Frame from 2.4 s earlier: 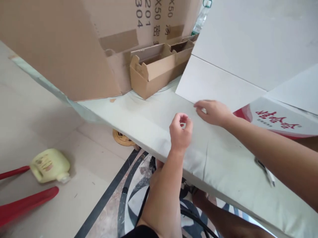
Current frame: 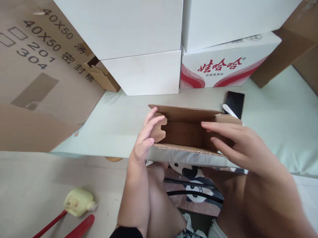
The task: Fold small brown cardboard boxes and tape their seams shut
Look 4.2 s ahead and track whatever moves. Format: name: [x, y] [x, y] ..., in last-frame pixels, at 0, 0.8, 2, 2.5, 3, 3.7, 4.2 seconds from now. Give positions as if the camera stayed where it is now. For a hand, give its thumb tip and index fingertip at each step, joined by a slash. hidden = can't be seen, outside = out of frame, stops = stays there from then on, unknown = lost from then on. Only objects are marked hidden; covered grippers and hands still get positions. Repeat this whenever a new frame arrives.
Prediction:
small brown cardboard box: [191, 134] [193, 128] [190, 125] [195, 136] [204, 145] [197, 136] [198, 137]
white utility knife: [230, 112] [230, 112] [230, 112] [230, 112] [231, 113] [233, 115] [264, 101]
left hand: [155, 140]/[165, 119] [155, 142]/[166, 118] [167, 124]/[165, 119] [159, 118]/[168, 120] [172, 123]/[169, 133] [178, 136]/[177, 130] [178, 137]/[177, 131]
right hand: [213, 136]/[201, 127] [227, 138]/[224, 124] [203, 143]/[209, 122] [232, 127]/[216, 110] [233, 124]/[229, 109] [231, 119]/[233, 110] [244, 109]/[250, 104]

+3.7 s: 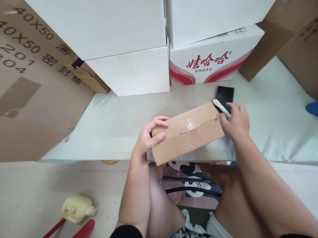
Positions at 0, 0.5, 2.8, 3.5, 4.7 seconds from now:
small brown cardboard box: [188, 133] [188, 134] [188, 132] [184, 123] [185, 121]
white utility knife: [223, 110] [248, 94] [233, 145] [212, 138] [230, 138]
left hand: [166, 135]/[167, 129] [167, 136]/[167, 130] [172, 154]/[181, 147] [176, 138]/[185, 132] [188, 142]/[191, 130]
right hand: [221, 114]/[223, 105] [230, 103]/[236, 98] [209, 133]/[212, 136] [194, 132]/[195, 135] [204, 135]/[203, 132]

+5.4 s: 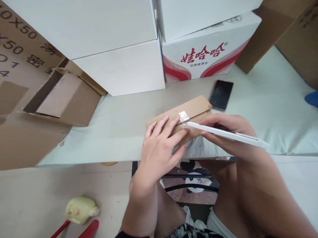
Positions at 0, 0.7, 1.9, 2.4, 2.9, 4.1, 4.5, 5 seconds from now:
right hand: [197, 132]/[195, 129] [200, 128]/[198, 129] [193, 128]/[189, 128] [195, 127]/[191, 127] [193, 129]/[189, 128] [194, 128]/[191, 127] stops

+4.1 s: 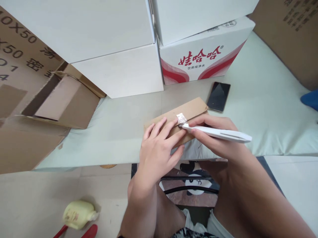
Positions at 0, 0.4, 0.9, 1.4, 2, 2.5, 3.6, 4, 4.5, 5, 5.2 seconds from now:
white utility knife: [217, 133] [218, 132] [218, 132] [218, 132] [246, 119] [226, 106] hidden hidden hidden hidden hidden
left hand: [181, 143]/[185, 130] [182, 143]/[186, 130] [182, 144]/[185, 130] [181, 144]/[185, 130] [180, 143]/[185, 130] [180, 143]/[185, 132] [135, 127]/[138, 130] [136, 125]/[140, 126] [130, 128]/[138, 129] [134, 128]/[141, 129] [134, 128]/[141, 130]
right hand: [191, 129]/[188, 129] [192, 128]/[189, 128] [192, 129]/[189, 129] [192, 128]/[189, 128] [231, 111]/[220, 116] [217, 112]/[220, 107] [206, 119]/[205, 114] [209, 118]/[203, 111] [207, 119]/[203, 112] [202, 122]/[202, 105] [202, 122]/[204, 100]

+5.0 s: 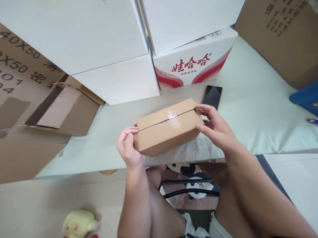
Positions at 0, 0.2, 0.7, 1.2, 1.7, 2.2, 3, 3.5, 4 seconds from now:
left hand: [130, 134]/[137, 134] [131, 133]/[137, 135] [132, 133]/[138, 134] [134, 133]/[137, 134] [139, 133]/[137, 132] [139, 133]/[137, 132] [137, 133]/[138, 131] [135, 134]/[140, 135] [138, 132]/[141, 136]
right hand: [194, 125]/[194, 109] [194, 125]/[196, 105] [194, 125]/[191, 113] [194, 125]/[191, 113] [194, 124]/[191, 113] [197, 124]/[193, 115] [198, 122]/[194, 115] [198, 120]/[193, 117] [214, 112]/[209, 110]

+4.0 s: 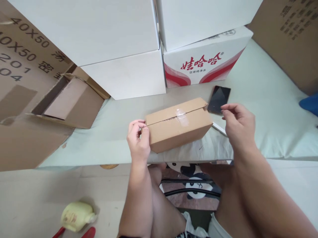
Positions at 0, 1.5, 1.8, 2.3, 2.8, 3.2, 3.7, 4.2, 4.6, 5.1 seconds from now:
small brown cardboard box: [178, 124] [194, 126] [202, 130] stops
white utility knife: [219, 129] [276, 111] [274, 131] [247, 140] [233, 143] [238, 140] [242, 138] [247, 137] [248, 137] [251, 136]
left hand: [146, 127]/[148, 131] [164, 132]/[160, 133] [171, 134]/[165, 138] [167, 132]/[167, 138] stops
right hand: [223, 111]/[219, 109] [298, 102]/[285, 104] outside/[261, 129] [210, 135]/[205, 137] [202, 138]/[198, 140] [206, 134]/[202, 136] [212, 131]/[205, 135] [216, 128]/[210, 134] [215, 128]/[208, 133] [219, 129]/[212, 134]

